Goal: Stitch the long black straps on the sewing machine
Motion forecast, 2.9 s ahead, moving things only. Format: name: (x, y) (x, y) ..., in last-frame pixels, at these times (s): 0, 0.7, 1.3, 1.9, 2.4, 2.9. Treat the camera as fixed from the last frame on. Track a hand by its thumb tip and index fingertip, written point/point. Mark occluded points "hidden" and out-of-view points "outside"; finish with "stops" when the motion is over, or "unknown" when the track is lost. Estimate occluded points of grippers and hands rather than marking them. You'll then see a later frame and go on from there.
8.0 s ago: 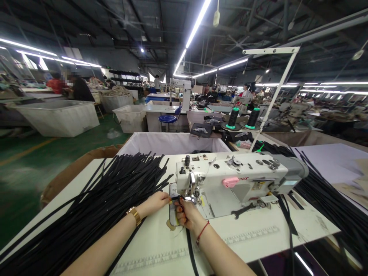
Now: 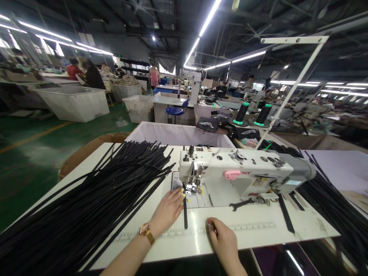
long black strap: (185, 209) (185, 195) (183, 189) (183, 187) (182, 186) (182, 185)
left hand: (182, 205)/(186, 196) (182, 205)/(186, 196) (182, 205)/(186, 196) (179, 193)/(184, 189) unknown

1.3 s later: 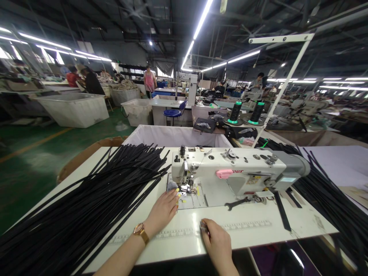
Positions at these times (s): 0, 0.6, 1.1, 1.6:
left hand: (176, 205)/(181, 197) (173, 194)/(178, 190) unknown

